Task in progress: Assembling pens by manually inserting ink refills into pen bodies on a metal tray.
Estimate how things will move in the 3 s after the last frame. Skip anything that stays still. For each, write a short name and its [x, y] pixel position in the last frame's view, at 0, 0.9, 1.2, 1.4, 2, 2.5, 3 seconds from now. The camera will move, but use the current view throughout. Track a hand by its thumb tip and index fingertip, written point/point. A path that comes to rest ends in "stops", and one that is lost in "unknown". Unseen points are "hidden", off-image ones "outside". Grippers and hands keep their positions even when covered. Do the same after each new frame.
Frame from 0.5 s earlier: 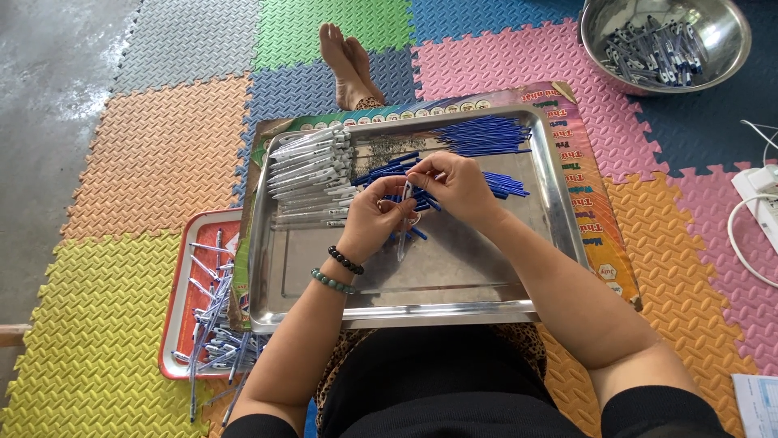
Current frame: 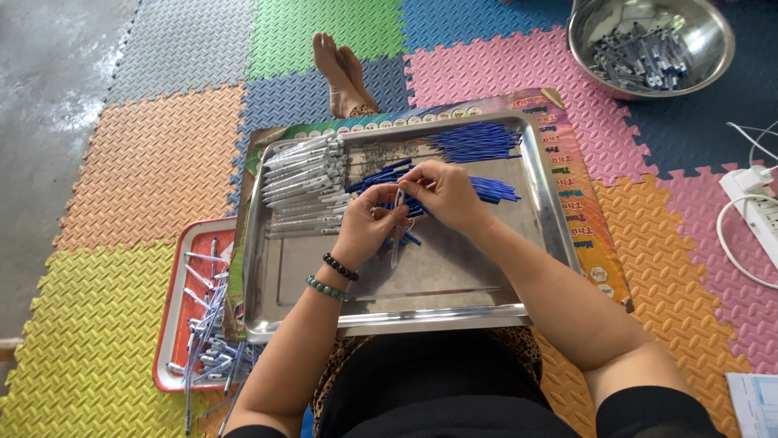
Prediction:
thin blue ink refill: hidden hidden hidden [453, 160] [440, 167] [446, 152] [448, 151]
left hand: [405, 208]/[398, 187] [393, 199]/[385, 183] stops
right hand: [401, 184]/[403, 180] [469, 175]/[468, 175] [468, 170]/[469, 169] [463, 165]/[459, 159] [436, 176]/[424, 156] [441, 144]/[439, 154] [440, 145]/[444, 122]

